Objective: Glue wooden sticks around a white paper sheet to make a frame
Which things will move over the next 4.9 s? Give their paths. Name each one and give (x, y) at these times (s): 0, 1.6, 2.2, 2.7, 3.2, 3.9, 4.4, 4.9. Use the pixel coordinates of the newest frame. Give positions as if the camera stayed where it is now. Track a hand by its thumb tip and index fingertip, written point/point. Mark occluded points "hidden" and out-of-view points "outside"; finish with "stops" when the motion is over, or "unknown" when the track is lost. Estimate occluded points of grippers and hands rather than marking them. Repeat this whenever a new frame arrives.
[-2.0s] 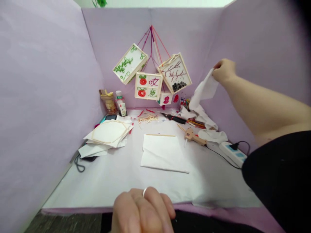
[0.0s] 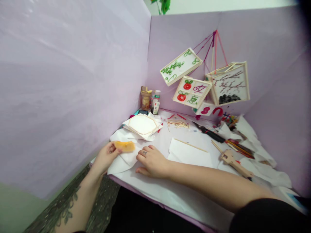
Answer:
white paper sheet edged with wooden sticks: (190, 155) (190, 155) (190, 155) (190, 155) (191, 160) (194, 160) stops
beige hot glue gun: (230, 159) (230, 159) (230, 159) (230, 159) (230, 159) (230, 159) (230, 155) (243, 145)
right hand: (136, 173)/(140, 161) (218, 147)/(215, 148) (216, 149)/(213, 151) (214, 147)/(213, 141) (205, 148)/(200, 147) (200, 166)/(196, 166) (229, 167)/(234, 161) (240, 152)/(240, 149)

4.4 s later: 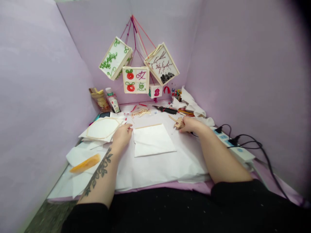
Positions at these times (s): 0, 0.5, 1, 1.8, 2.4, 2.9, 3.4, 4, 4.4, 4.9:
white paper sheet edged with wooden sticks: (153, 140) (153, 140) (154, 136) (156, 122) (170, 117) (159, 153) (149, 143) (152, 143) stops
beige hot glue gun: (180, 124) (182, 113) (181, 111) (186, 108) (191, 108) (187, 107) (185, 108) (163, 121) (152, 121) (152, 128)
left hand: (132, 129)/(132, 126) (136, 124)/(138, 123) (162, 156)/(161, 152) (149, 102)/(149, 103) (159, 115)/(158, 109) (150, 127)/(152, 127) (139, 124)/(141, 123) (146, 157)/(147, 157) (139, 130)/(140, 128) (139, 130)/(142, 130)
right hand: (181, 132)/(183, 126) (181, 119)/(181, 117) (174, 118)/(177, 116) (180, 115)/(181, 112) (177, 113)/(179, 111) (179, 114)/(182, 112) (178, 114)/(180, 113) (159, 124)/(159, 124) (151, 126)/(152, 126) (153, 133)/(152, 131)

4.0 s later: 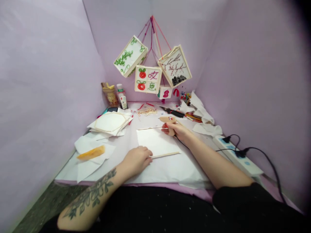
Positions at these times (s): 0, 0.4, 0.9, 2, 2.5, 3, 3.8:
beige hot glue gun: (170, 122) (160, 121) (160, 128) (160, 127) (160, 127) (161, 127) (170, 118)
left hand: (149, 155)/(150, 155) (144, 128)/(146, 126) stops
right hand: (165, 125)/(165, 125) (157, 125)/(158, 126) (158, 133)/(157, 130) (158, 132)/(154, 129) (158, 131)/(156, 129) (159, 132)/(157, 129) (166, 123)/(166, 124)

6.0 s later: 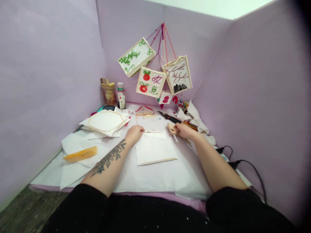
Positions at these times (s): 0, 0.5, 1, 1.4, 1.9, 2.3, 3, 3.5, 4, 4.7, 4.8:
beige hot glue gun: (173, 129) (160, 128) (158, 132) (159, 132) (158, 131) (157, 132) (155, 132) (155, 132) (156, 131) (158, 131) (159, 130)
right hand: (178, 131)/(176, 129) (161, 134)/(155, 130) (161, 137)/(154, 131) (160, 138)/(158, 136) (160, 137)/(157, 135) (159, 137)/(157, 136) (157, 137)/(156, 137) (156, 137)/(156, 137) (157, 136)/(158, 137) stops

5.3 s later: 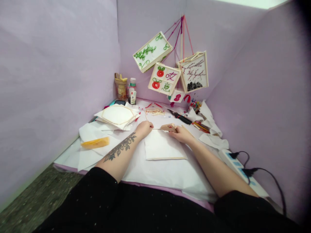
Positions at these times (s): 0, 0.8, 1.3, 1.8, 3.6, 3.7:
beige hot glue gun: (169, 128) (166, 128) (165, 129) (167, 129) (190, 121) (186, 124)
right hand: (170, 133)/(169, 132) (168, 133)/(167, 133) (166, 134)/(167, 134) (168, 133)/(168, 134) (186, 125)/(185, 120) (187, 128)/(185, 121)

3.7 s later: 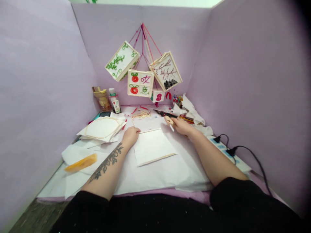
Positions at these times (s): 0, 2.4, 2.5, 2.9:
right hand: (173, 125)/(170, 119) (150, 136)/(147, 136) (151, 136)/(148, 136) (152, 137)/(150, 137)

